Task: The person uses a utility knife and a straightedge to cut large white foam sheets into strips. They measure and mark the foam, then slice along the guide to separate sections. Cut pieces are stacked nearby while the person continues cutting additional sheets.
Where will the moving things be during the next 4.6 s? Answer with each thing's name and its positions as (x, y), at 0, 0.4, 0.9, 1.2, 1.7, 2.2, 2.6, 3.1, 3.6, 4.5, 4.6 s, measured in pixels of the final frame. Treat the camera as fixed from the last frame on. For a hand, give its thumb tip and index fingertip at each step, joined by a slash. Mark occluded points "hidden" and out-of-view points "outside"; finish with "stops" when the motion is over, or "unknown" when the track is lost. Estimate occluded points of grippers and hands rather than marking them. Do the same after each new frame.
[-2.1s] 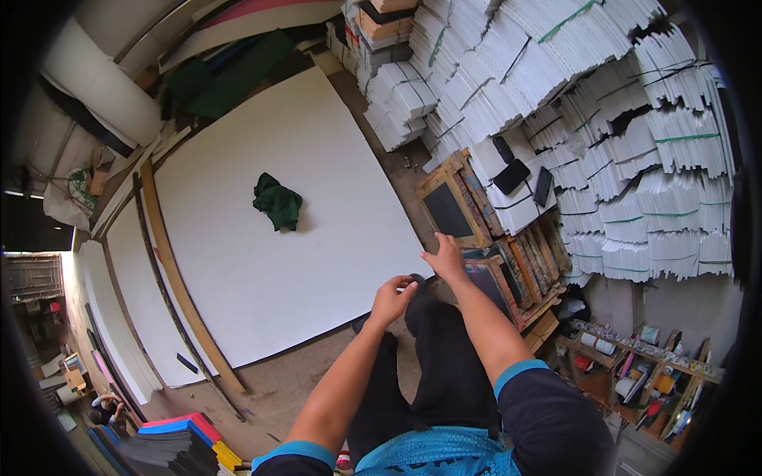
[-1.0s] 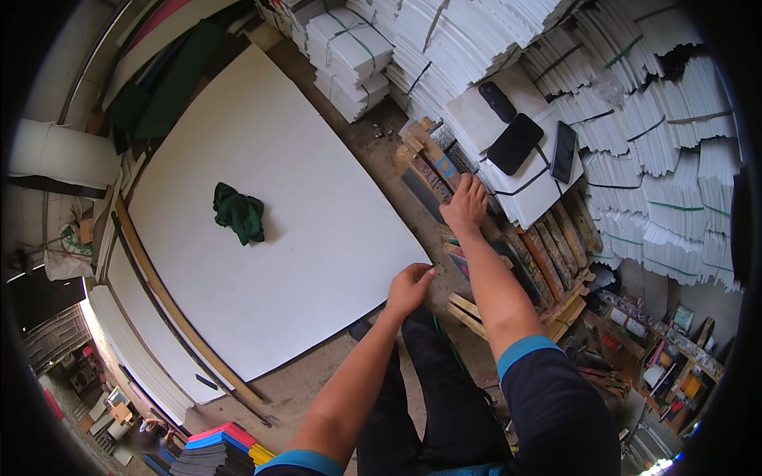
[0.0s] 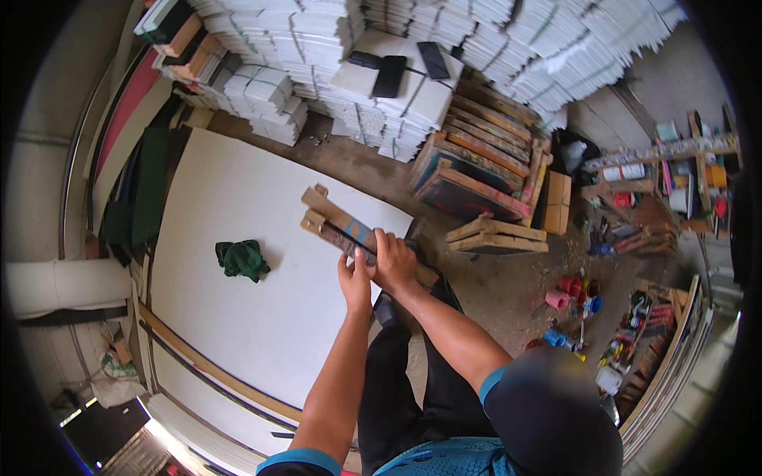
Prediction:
pair of wooden screen-printing frames: (355, 236) (444, 300) (495, 286) (505, 274) (507, 265) stops
large white foam sheet: (256, 274) (256, 274) (256, 274) (256, 274) (256, 274) (256, 274) (256, 274) (256, 274) (256, 274) (285, 263) (285, 263)
left hand: (357, 251)/(348, 252) (414, 292)/(379, 288) (470, 279)/(450, 268) (480, 270)/(461, 259) (483, 266)/(463, 257) (481, 263)/(460, 254) (468, 283)/(450, 279) (402, 294)/(400, 294) (349, 284)/(351, 283) (349, 205)/(354, 214) (349, 205)/(352, 214)
right hand: (363, 255)/(379, 231) (454, 317)/(456, 288) (509, 293)/(505, 274) (516, 284)/(512, 263) (524, 271)/(516, 252) (524, 262)/(520, 243) (502, 286)/(500, 263) (419, 298)/(403, 284) (344, 265)/(327, 251) (312, 174)/(313, 159) (309, 172)/(311, 159)

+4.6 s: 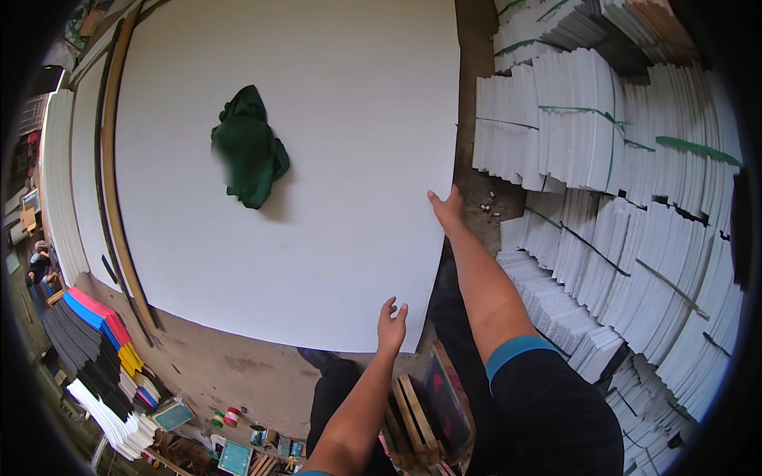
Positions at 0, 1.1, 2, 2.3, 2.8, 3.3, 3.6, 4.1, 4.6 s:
large white foam sheet: (280, 184) (209, 161) (236, 142) (251, 136) (236, 144) stops
left hand: (407, 302)/(395, 296) (390, 294)/(370, 260) (456, 301)/(439, 271) (468, 301)/(450, 265) (406, 375)/(394, 350) (226, 460)/(217, 440) (206, 459)/(202, 442) (213, 450)/(212, 433) (181, 458)/(179, 442)
right hand: (430, 192)/(448, 182) (403, 158)/(392, 163) (482, 181)/(472, 180) (480, 171)/(476, 164) (426, 306)/(420, 297) (217, 456)/(202, 443) (183, 456)/(172, 445) (192, 461)/(181, 448) (169, 464)/(157, 451)

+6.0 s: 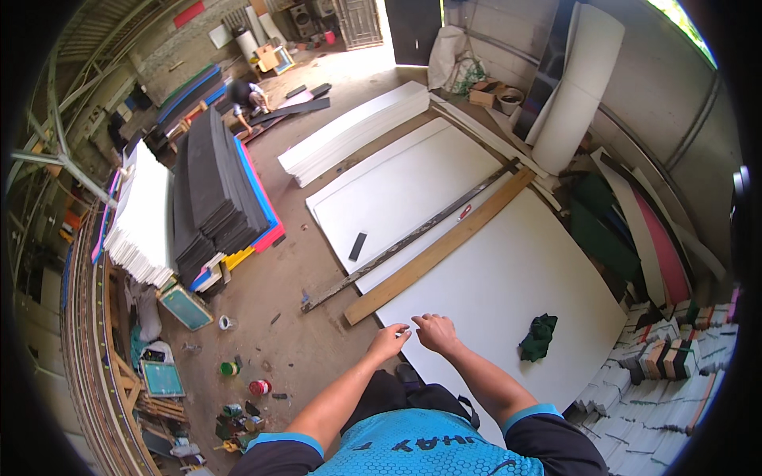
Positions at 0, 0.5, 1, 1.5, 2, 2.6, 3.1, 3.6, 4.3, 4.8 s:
long wooden plank: (448, 244) (448, 244) (448, 244) (448, 244) (461, 239) (440, 199) (424, 189) (401, 170) stops
left hand: (410, 333)/(407, 327) (436, 310)/(433, 308) (460, 243)/(456, 243) (473, 232)/(461, 226) (450, 269)/(439, 250) (420, 234)/(414, 210) (407, 217)/(402, 197) (385, 197)/(379, 180) (389, 194)/(376, 181) (419, 222)/(407, 219)
right hand: (421, 330)/(416, 320) (458, 304)/(454, 294) (477, 235)/(472, 226) (489, 218)/(478, 208) (496, 228)/(475, 221) (475, 187)/(454, 180) (461, 177)/(442, 172) (433, 164)/(417, 160) (428, 167)/(417, 159) (453, 194)/(447, 187)

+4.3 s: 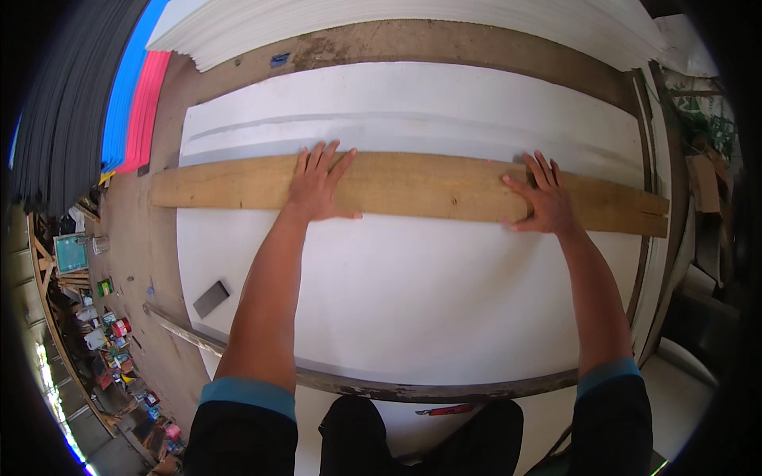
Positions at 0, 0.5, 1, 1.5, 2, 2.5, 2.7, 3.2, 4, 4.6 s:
long worn metal straightedge: (393, 392) (393, 392) (393, 378) (399, 309) (414, 275) (409, 268) (409, 268) (415, 274) (373, 295) (373, 295)
red utility knife: (446, 411) (446, 411) (446, 411) (446, 411) (446, 411) (436, 413) (438, 417) (471, 326) (457, 251) (456, 262)
left hand: (356, 215)/(350, 152) (366, 329)/(353, 297) (330, 346)/(336, 333) (327, 287)/(328, 264) (370, 289)/(358, 247) (400, 373)/(405, 347) (405, 381)/(409, 361) (381, 277)/(373, 257) (364, 252)/(339, 228) (374, 264)/(347, 240)
right hand: (513, 226)/(509, 181) (491, 328)/(499, 301) (491, 355)/(491, 346) (531, 286)/(526, 264) (529, 274)/(531, 246) (443, 383)/(452, 371) (449, 382)/(455, 371) (475, 283)/(483, 278) (463, 273)/(471, 261) (466, 284)/(475, 272)

